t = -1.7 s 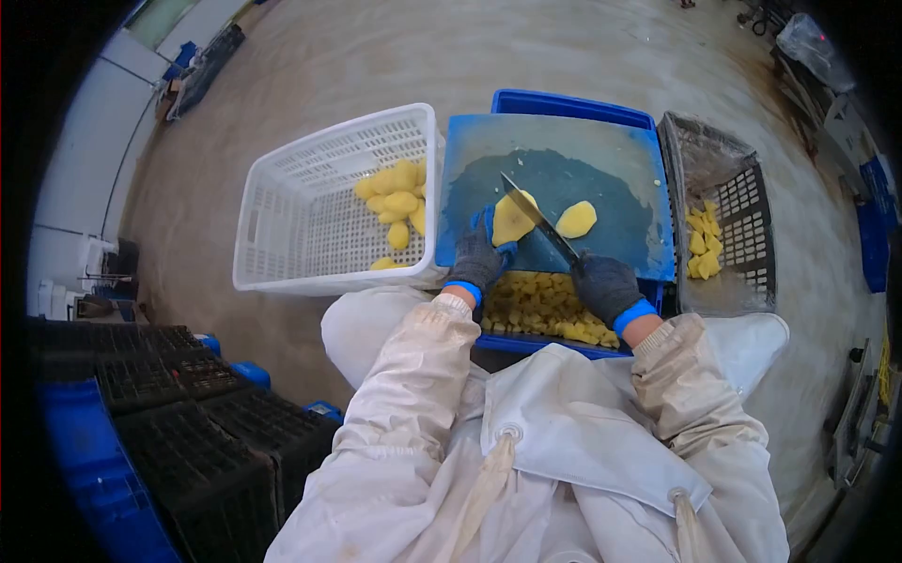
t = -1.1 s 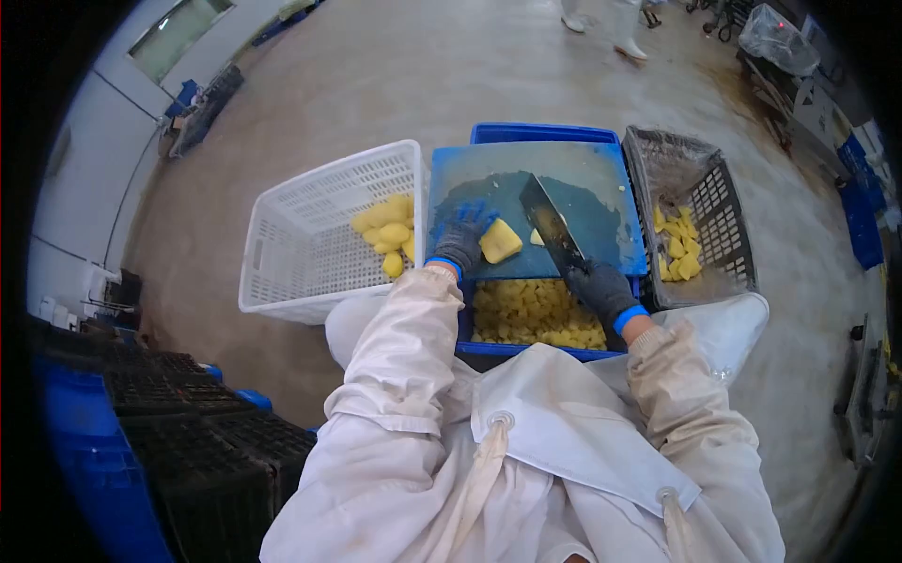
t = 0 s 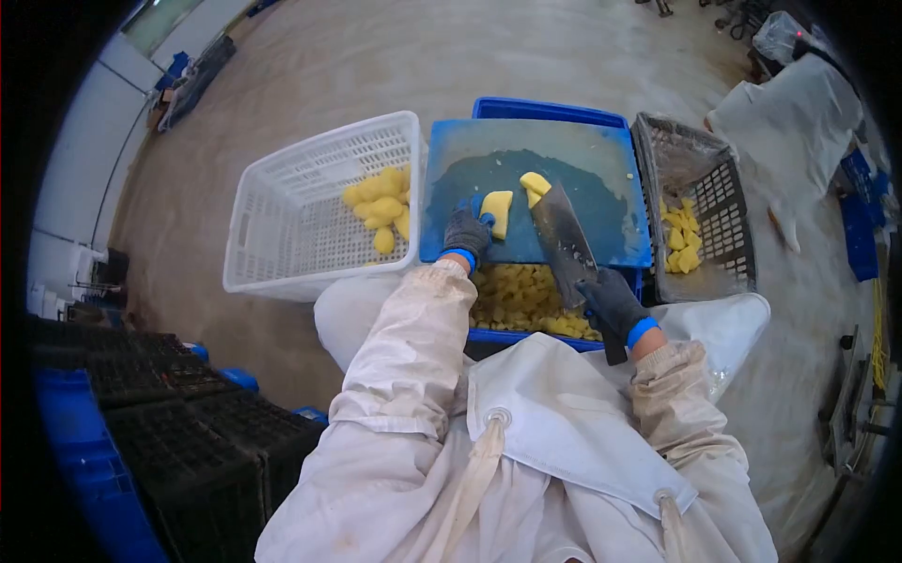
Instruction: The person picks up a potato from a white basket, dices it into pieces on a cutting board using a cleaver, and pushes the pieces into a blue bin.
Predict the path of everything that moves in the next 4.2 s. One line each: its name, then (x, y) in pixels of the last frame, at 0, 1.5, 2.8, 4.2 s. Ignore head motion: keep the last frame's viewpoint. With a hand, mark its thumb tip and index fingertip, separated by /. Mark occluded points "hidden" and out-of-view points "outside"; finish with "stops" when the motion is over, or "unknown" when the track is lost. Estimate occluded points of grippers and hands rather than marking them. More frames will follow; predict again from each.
steel cleaver: (565, 245) (514, 206) (640, 248) (608, 249)
peeled potato chunk: (496, 214) (483, 212) (510, 196) (525, 263)
left hand: (494, 220)/(475, 191) (481, 217)/(466, 207) (546, 135)/(551, 113) (520, 254)/(519, 227)
right hand: (575, 297)/(573, 288) (558, 229)/(565, 229) (639, 288)/(635, 294) (617, 305)/(614, 303)

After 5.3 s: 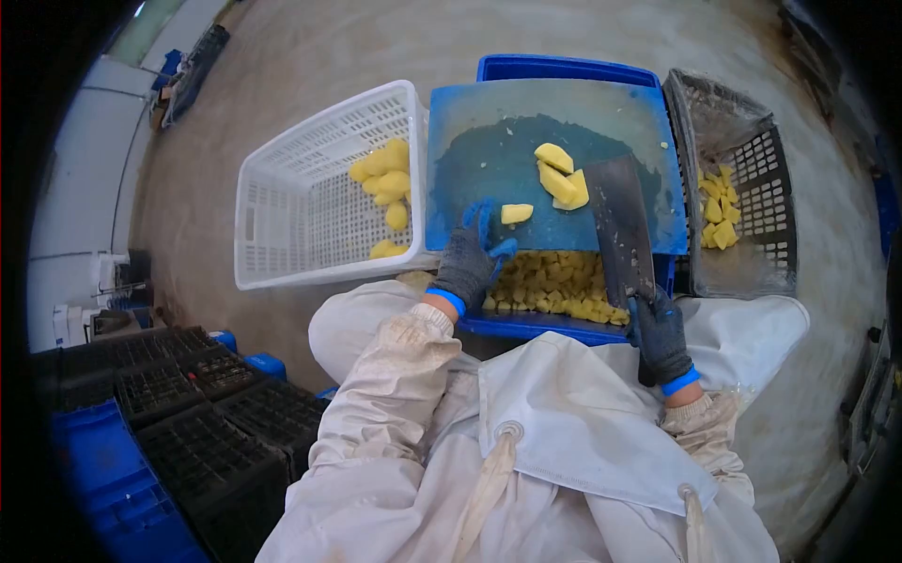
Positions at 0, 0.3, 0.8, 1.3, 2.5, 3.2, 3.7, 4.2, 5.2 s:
steel cleaver: (622, 234) (593, 247) (571, 255) (575, 253) (723, 216) (754, 213) (801, 235) (803, 233) (546, 217)
peeled potato wedge: (516, 214) (517, 213) (524, 218) (524, 220) (722, 173) (741, 191) (746, 197) (584, 167) (511, 195)
left hand: (505, 241)/(488, 199) (514, 226)/(501, 207) (519, 236)/(507, 213) (520, 234)/(502, 199) (719, 155)/(731, 144) (734, 161)/(752, 164) (752, 178)/(754, 172) (594, 173)/(592, 142) (506, 206)/(496, 188)
right hand: (633, 298)/(630, 290) (618, 309)/(617, 307) (605, 314)/(611, 316) (604, 317)/(613, 319) (741, 310)/(759, 272) (761, 299)/(775, 267) (779, 266)/(774, 261) (782, 273)/(779, 269) (567, 281)/(575, 273)

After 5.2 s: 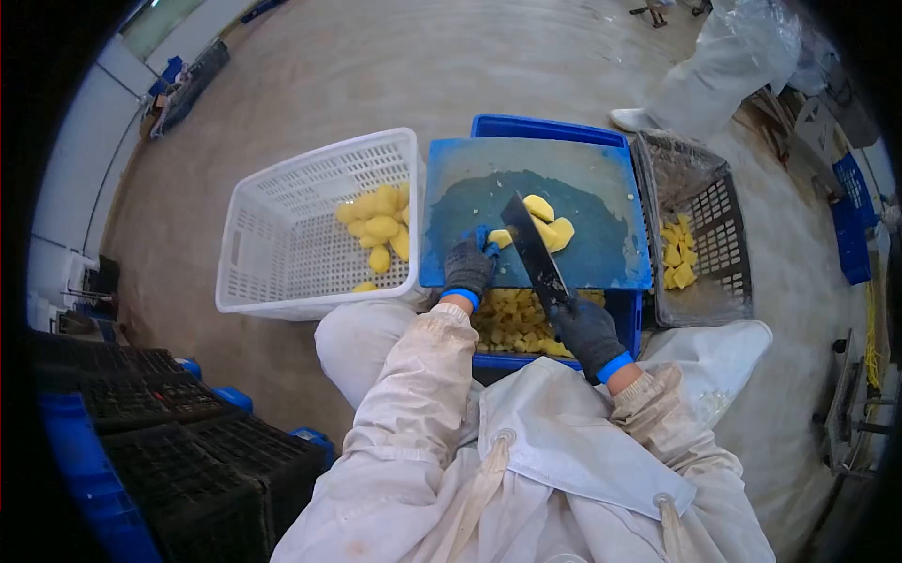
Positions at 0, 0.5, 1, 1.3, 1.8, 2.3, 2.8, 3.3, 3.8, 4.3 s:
steel cleaver: (536, 253) (557, 268) (543, 255) (539, 258) (529, 255) (563, 244) (551, 272) (539, 265) (652, 274) (664, 267)
peeled potato wedge: (500, 238) (503, 261) (505, 255) (504, 255) (499, 234) (500, 238) (508, 254) (507, 255) hidden hidden
left hand: (496, 247)/(488, 231) (484, 268)/(478, 249) (492, 254)/(488, 242) (496, 265)/(487, 252) (503, 265)/(492, 254) (494, 241)/(500, 207) (506, 266)/(493, 241) (503, 261)/(494, 236) (554, 306)/(565, 269) unknown
right hand: (555, 308)/(559, 302) (592, 317)/(595, 312) (594, 293)/(597, 287) (594, 291)/(596, 286) (588, 284)/(581, 279) (593, 292)/(594, 289) (569, 330)/(571, 323) (563, 322)/(567, 318) (643, 322)/(638, 316) (629, 340)/(640, 321)

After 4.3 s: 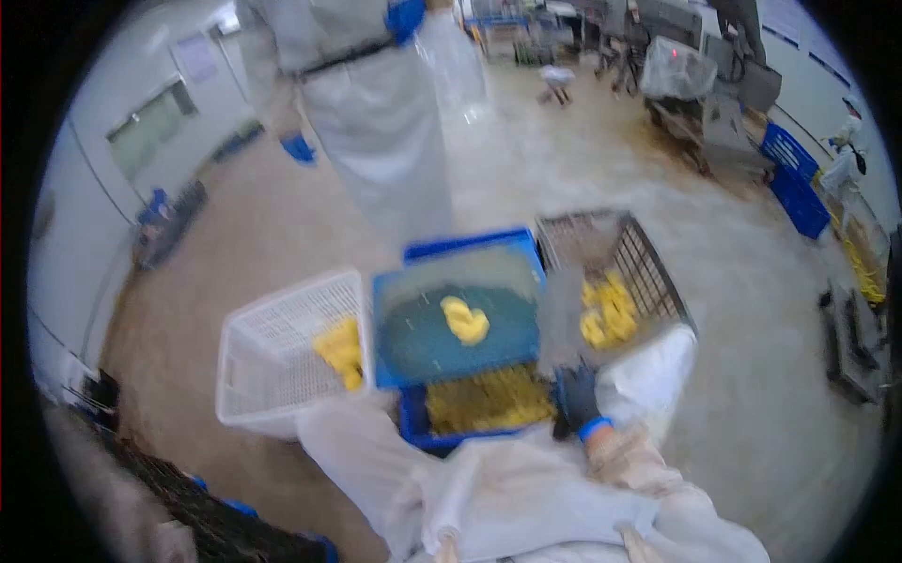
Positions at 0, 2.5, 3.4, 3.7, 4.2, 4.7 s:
steel cleaver: (561, 321) (530, 335) (444, 348) (439, 351) (558, 320) (551, 327)
long potato slice: (459, 325) (428, 337) (436, 347) (433, 344) (440, 338) (445, 343)
left hand: (287, 215)/(270, 156) (436, 342)/(431, 345) (430, 347)/(422, 345) (431, 349)/(423, 346) (448, 341)/(428, 328) (435, 359)/(434, 344)
right hand: (551, 390)/(554, 372) (540, 388)/(538, 375) (465, 383)/(474, 380) (461, 395)/(470, 391) (568, 366)/(568, 361) (567, 376)/(565, 373)

